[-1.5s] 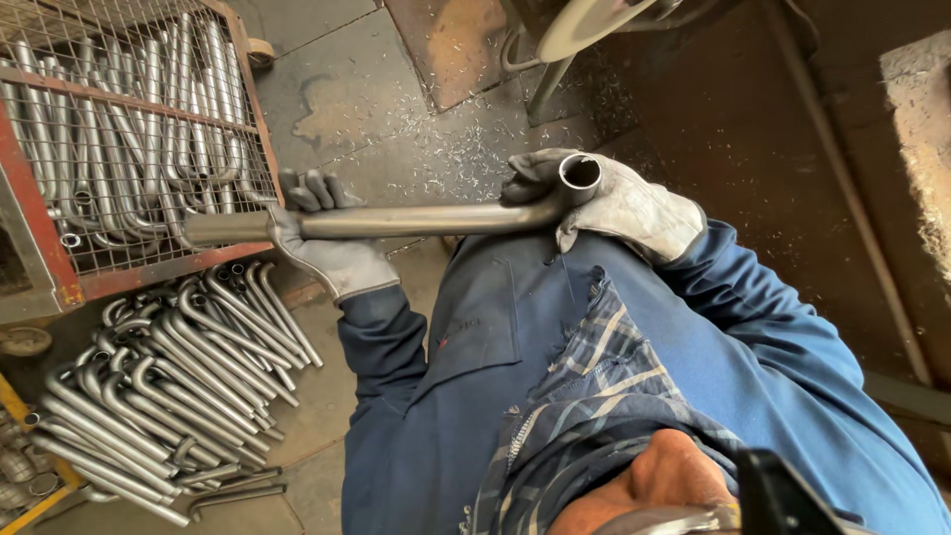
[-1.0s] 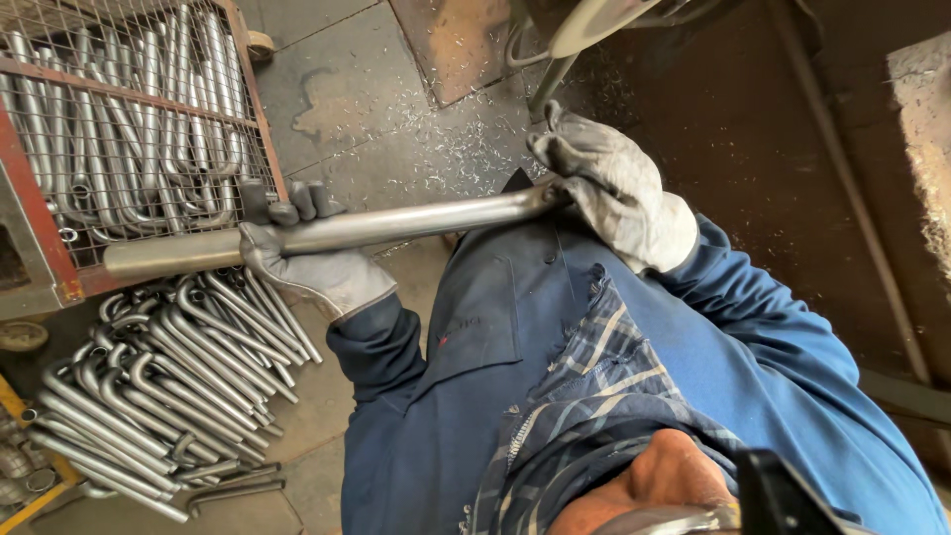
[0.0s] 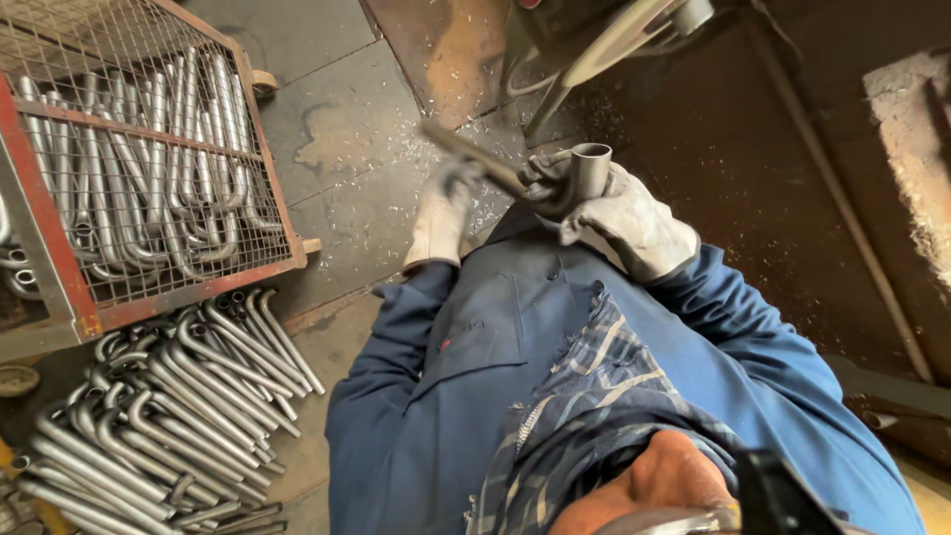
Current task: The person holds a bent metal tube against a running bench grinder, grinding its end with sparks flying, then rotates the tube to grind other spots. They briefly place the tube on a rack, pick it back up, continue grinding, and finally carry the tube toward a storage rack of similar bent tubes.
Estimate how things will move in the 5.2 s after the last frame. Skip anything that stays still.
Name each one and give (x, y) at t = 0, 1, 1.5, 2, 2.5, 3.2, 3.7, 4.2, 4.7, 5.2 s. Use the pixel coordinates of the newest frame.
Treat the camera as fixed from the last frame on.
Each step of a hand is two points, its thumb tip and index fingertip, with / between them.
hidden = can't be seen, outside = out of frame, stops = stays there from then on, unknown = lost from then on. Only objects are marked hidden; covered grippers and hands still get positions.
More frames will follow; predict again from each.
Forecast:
bent steel tube: (498, 168) (657, 131) (580, 77) (540, 76) (476, 210) (430, 163) (412, 141) (430, 125) (406, 106) (377, 97)
left hand: (469, 160)/(465, 142) (544, 109)/(554, 109) (563, 76)/(570, 83) (507, 114)/(513, 86) (385, 247)/(396, 224) (285, 194)/(308, 139) (285, 182)/(302, 127) (304, 164)/(324, 115) (269, 127)/(293, 74) (246, 103)/(249, 2)
right hand: (569, 224)/(559, 180) (548, 113)/(576, 97) (555, 100)/(579, 79) (522, 92)/(527, 80) (639, 80)/(583, 86) (601, 56)/(571, 78) (600, 28)/(563, 33) (593, 15)/(562, 10) (582, 33)/(555, 35) (571, 68)/(555, 76)

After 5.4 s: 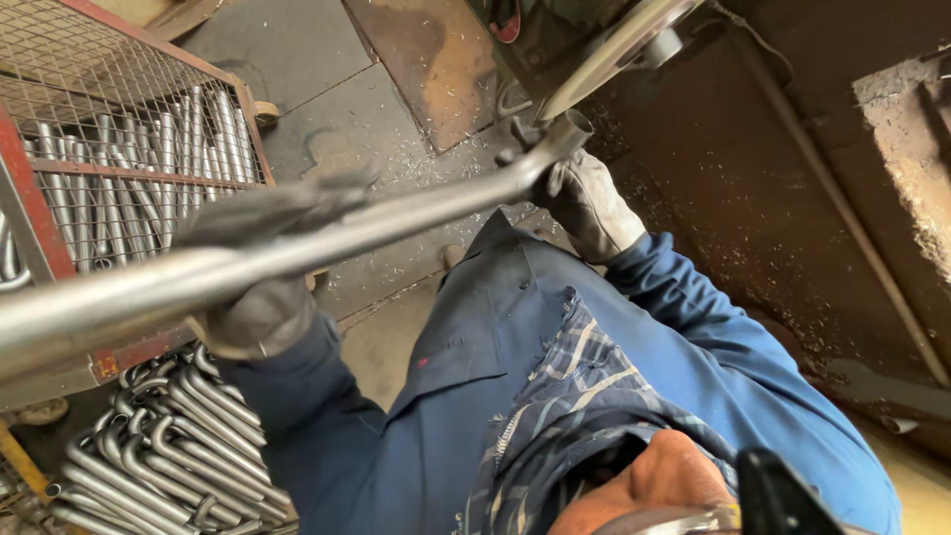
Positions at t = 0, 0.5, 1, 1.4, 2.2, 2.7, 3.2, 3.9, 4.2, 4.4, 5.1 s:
bent steel tube: (357, 233) (398, 76) (373, 103) (404, 202) (402, 238) (385, 238) (385, 229) (380, 252) (368, 260) (369, 258) (409, 251)
left hand: (259, 314)/(270, 231) outside (256, 28)/(306, 50) (285, 202)/(313, 171) (283, 275)/(296, 214) (254, 275)/(276, 218) (255, 249)/(286, 219) (278, 304)/(266, 249) (278, 308)/(263, 253) (279, 301)/(262, 246) (316, 285)/(322, 228)
right hand: (544, 191)/(525, 173) (532, 154)/(517, 138) (567, 115)/(544, 127) (563, 133)/(549, 154) (569, 155)/(546, 141) (549, 137)/(521, 137) (558, 174)/(541, 164) (545, 193)/(556, 108) (554, 154)/(581, 82) (552, 158)/(542, 154) (566, 194)/(541, 168)

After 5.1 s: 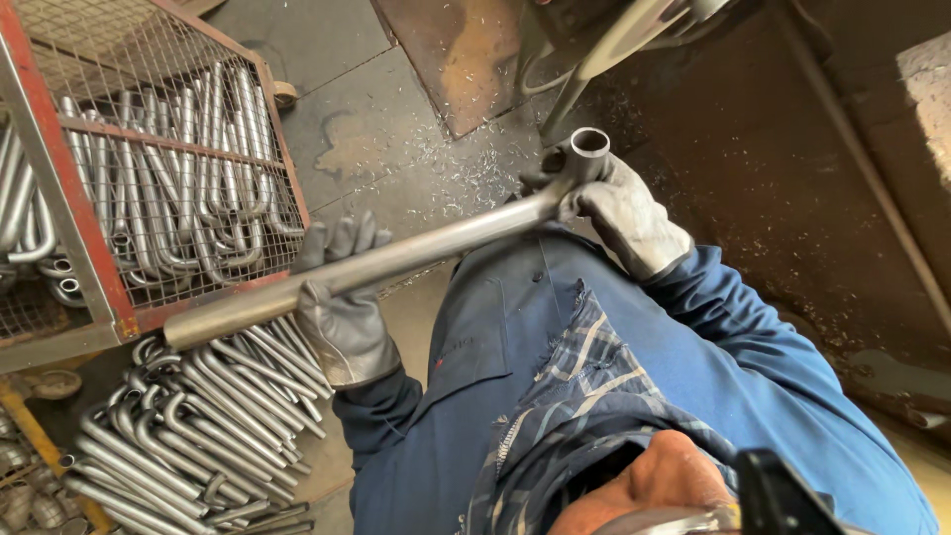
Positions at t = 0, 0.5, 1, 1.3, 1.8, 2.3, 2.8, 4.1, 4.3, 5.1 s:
bent steel tube: (409, 254) (400, 226) (369, 203) (383, 183) (380, 189) (386, 190) (398, 186) (370, 343) (362, 378) outside
left hand: (310, 291)/(317, 229) (316, 266)/(317, 178) (271, 213)/(265, 115) (283, 206)/(279, 112) (265, 205)/(267, 121) (251, 225)/(262, 129) (270, 207)/(290, 141) (317, 423)/(307, 370) (315, 506)/(305, 457) outside
right hand: (576, 194)/(550, 166) (612, 90)/(572, 110) (589, 97)/(548, 141) (607, 86)/(566, 126) (595, 111)/(561, 140) (600, 111)/(569, 129) (609, 98)/(577, 103) (458, 201)/(406, 160) (408, 231)/(358, 205) (135, 375)/(47, 382)

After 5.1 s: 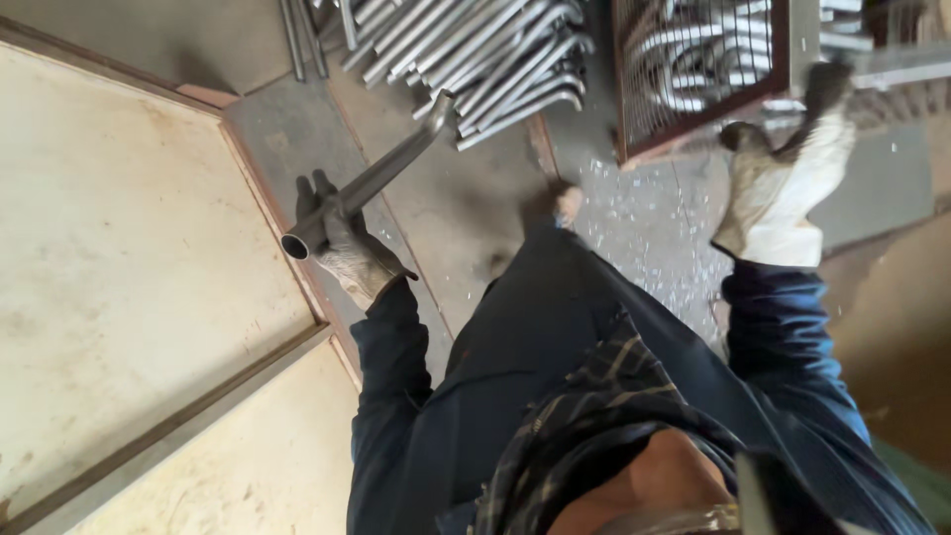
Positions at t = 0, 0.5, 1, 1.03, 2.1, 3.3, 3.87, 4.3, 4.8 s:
bent steel tube: (374, 177) outside outside outside hidden hidden hidden hidden hidden
bent steel tube: hidden hidden hidden hidden hidden outside outside outside (805, 70)
left hand: (330, 201)/(298, 182) (287, 6)/outside outside outside outside outside outside outside outside
right hand: (757, 125)/(843, 59) outside outside outside outside outside/(697, 1) outside outside (768, 251)/(803, 262)

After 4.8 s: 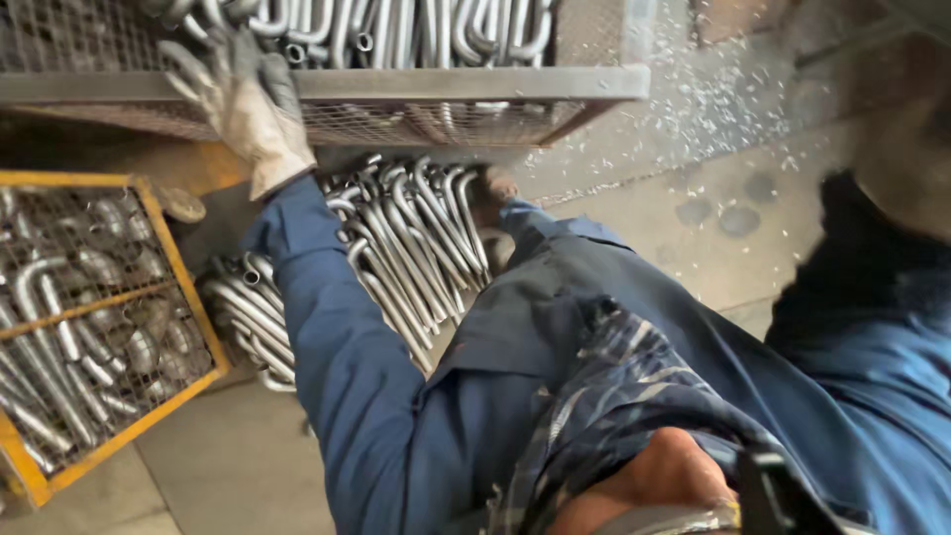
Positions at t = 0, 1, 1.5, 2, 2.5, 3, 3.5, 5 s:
bent steel tube: (580, 4) outside outside outside outside outside outside outside
left hand: (256, 22)/outside (789, 132)/(815, 95) outside outside outside outside outside outside
right hand: (840, 95)/(873, 55) outside outside outside outside outside outside outside

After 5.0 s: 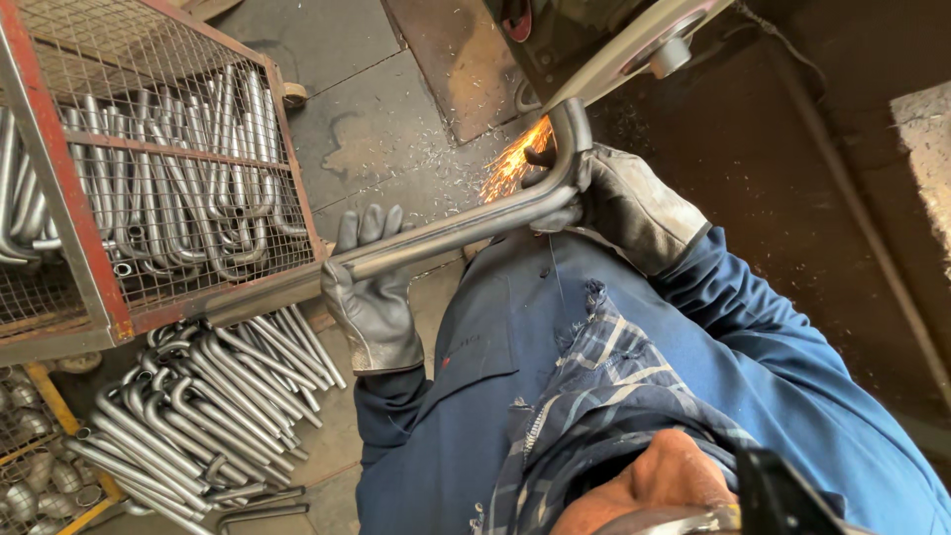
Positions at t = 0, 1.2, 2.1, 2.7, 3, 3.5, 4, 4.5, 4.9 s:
bent steel tube: (423, 244) (454, 235) (439, 235) (443, 233) (437, 232) (431, 229) (408, 197) (396, 157) (405, 185)
left hand: (341, 270)/(363, 210) (355, 262)/(379, 216) (340, 259)/(365, 206) (343, 254)/(366, 201) (336, 251)/(363, 199) (329, 245)/(358, 194) (333, 192)/(361, 146) (315, 127)/(362, 104) (311, 163)/(361, 136)
right hand: (557, 198)/(561, 187) (585, 153)/(559, 161) (592, 150)/(559, 149) (591, 177)/(567, 155) (593, 165)/(564, 160) (584, 184)/(562, 155) (609, 155)/(572, 166) (582, 164)/(564, 152) (603, 154)/(565, 160)

